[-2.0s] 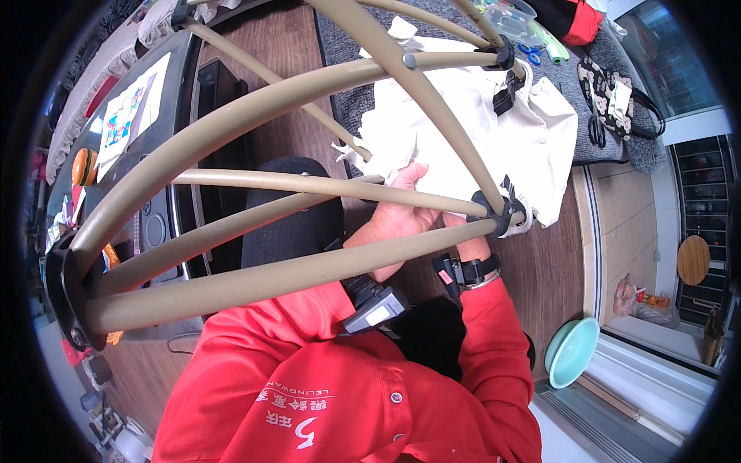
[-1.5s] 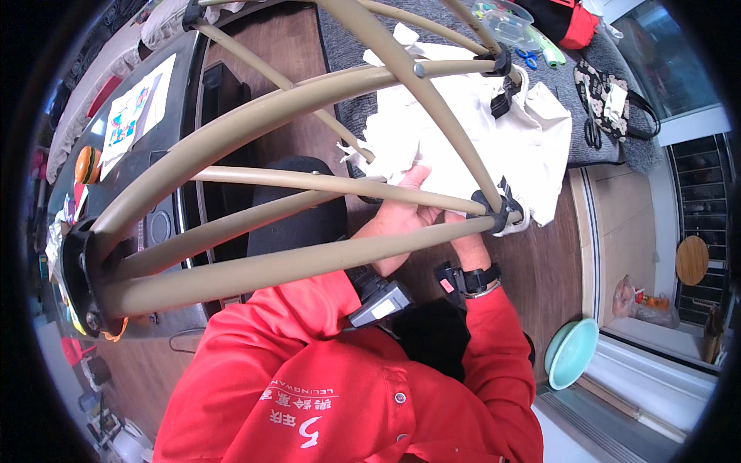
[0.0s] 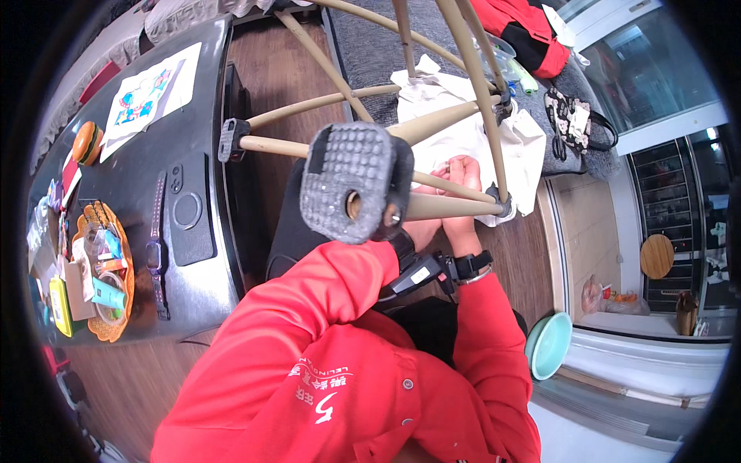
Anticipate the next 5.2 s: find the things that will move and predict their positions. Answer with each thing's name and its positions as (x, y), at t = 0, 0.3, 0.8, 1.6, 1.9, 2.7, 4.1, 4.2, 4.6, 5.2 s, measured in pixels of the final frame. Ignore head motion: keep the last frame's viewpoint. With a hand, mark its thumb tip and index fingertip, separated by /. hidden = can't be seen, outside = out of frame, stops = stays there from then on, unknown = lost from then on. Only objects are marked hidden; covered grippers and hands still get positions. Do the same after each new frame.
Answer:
folding chair with tan frame and white fabric seat: (440, 122) (446, 124) (448, 120) (455, 113) (459, 112) (479, 132) (443, 124) (446, 118) (445, 119) (439, 133)
needle with white thread: hidden (452, 226) (538, 243) hidden hidden hidden (469, 218) stops
left hand: (449, 201)/(451, 194) (438, 187)/(444, 187) (428, 162)/(433, 164) (370, 155)/(397, 169) (386, 127)/(404, 144) (419, 138)/(423, 144) (389, 136)/(389, 133) (388, 134)/(388, 131) (385, 141)/(387, 143) (386, 146)/(384, 144)
right hand: (453, 159)/(448, 161) (482, 222)/(472, 224) (580, 259)/(574, 254) (490, 178)/(490, 174) (511, 174)/(513, 168) (555, 208)/(553, 202) (490, 178)/(480, 174) (488, 174)/(481, 169) (478, 174)/(473, 180) (471, 182)/(467, 180)

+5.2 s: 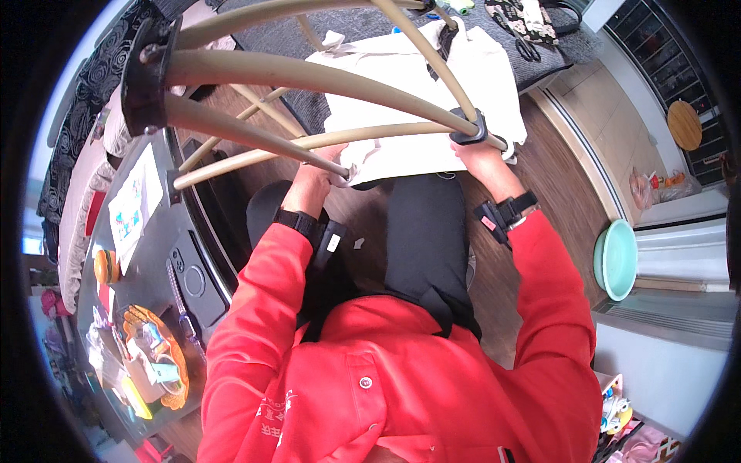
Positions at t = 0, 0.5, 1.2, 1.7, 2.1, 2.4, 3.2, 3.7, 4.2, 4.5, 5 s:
folding chair with tan frame and white fabric seat: (388, 98) (388, 108) (409, 61) (403, 68) (393, 76) (395, 76) (382, 68) (391, 63) stops
left hand: (345, 138)/(345, 136) (327, 152)/(334, 152) (352, 96)/(358, 106) (344, 107)/(346, 115) (330, 126)/(331, 127) (344, 135)/(338, 135) (333, 126)/(332, 129) (344, 135)/(342, 133) (352, 138)/(351, 136) (351, 139)/(351, 135) (354, 138)/(343, 139)
right hand: (445, 129)/(442, 128) (447, 142)/(448, 145) (467, 120)/(470, 124) (457, 125)/(462, 130) (454, 137)/(458, 145) (446, 130)/(450, 140) (410, 111)/(416, 101) (346, 111)/(348, 109) (342, 121)/(355, 119) (345, 127)/(355, 126) (359, 122)/(365, 124)

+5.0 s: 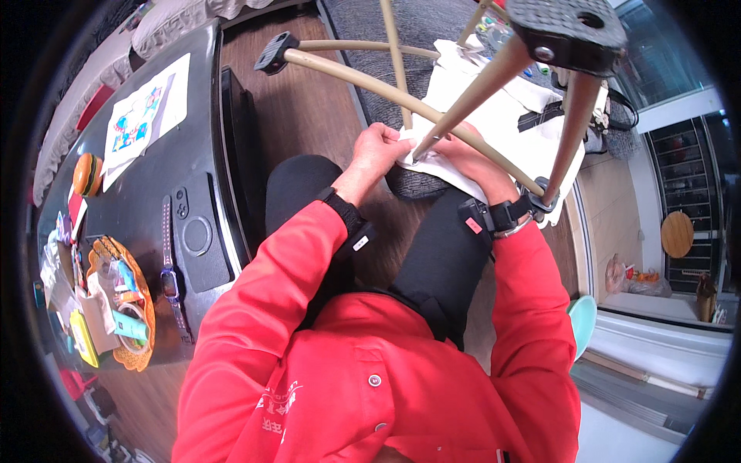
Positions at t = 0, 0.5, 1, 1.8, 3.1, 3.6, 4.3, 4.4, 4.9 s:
folding chair with tan frame and white fabric seat: (480, 98) (484, 104) (483, 107) (486, 107) (479, 116) stops
left hand: (409, 143)/(396, 139) (406, 143)/(397, 139) (383, 132)/(386, 135) (398, 132)/(397, 139) (383, 122)/(386, 126) (380, 118)/(380, 120) stops
right hand: (433, 137)/(432, 139) (405, 140)/(414, 137) (429, 133)/(441, 134) (433, 126)/(441, 126) (448, 131)/(451, 136) (448, 134)/(448, 135) (439, 132)/(437, 123) (439, 131)/(437, 119) (449, 136)/(451, 130)

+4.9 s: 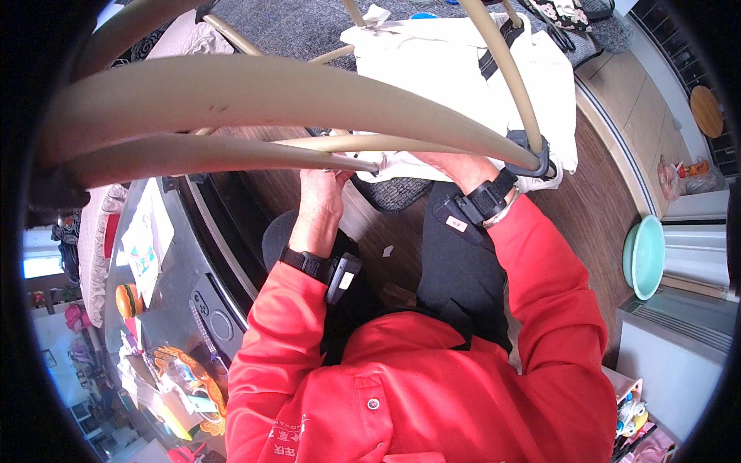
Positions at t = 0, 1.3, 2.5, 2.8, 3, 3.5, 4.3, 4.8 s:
left hand: (333, 142)/(334, 139) (381, 135)/(377, 134) (362, 133)/(364, 139) (352, 147)/(350, 139) (351, 147)/(350, 138) (335, 149)/(347, 143) (347, 148)/(345, 142) (360, 138)/(353, 139)
right hand: (395, 133)/(397, 123) (392, 118)/(390, 119) (394, 187)/(380, 165) (391, 202)/(380, 181) (398, 170)/(401, 164) (397, 168)/(392, 155) (400, 125)/(406, 118) (402, 120)/(402, 115)

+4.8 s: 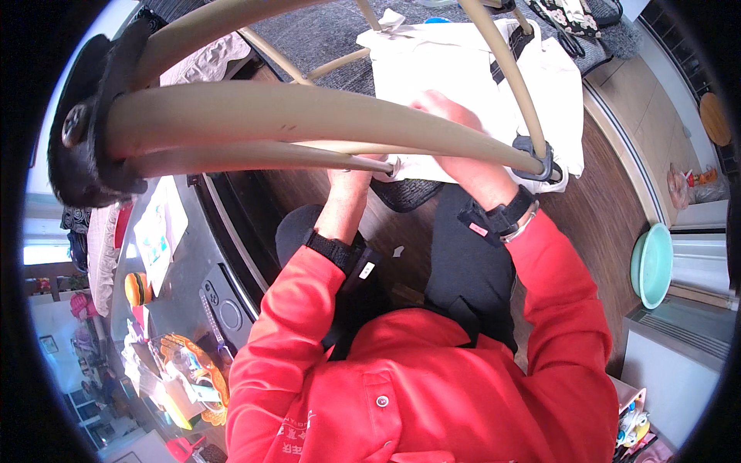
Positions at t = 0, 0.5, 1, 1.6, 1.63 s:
folding chair with tan frame and white fabric seat: (440, 81) (429, 89) (429, 77) (437, 100) (439, 99)
left hand: (375, 139)/(368, 139) (352, 155)/(353, 153) (380, 154)/(378, 154) stops
right hand: (416, 121)/(416, 116) (388, 149)/(393, 144) (388, 153)/(393, 146) (388, 140)/(393, 138) (388, 140)/(393, 138)

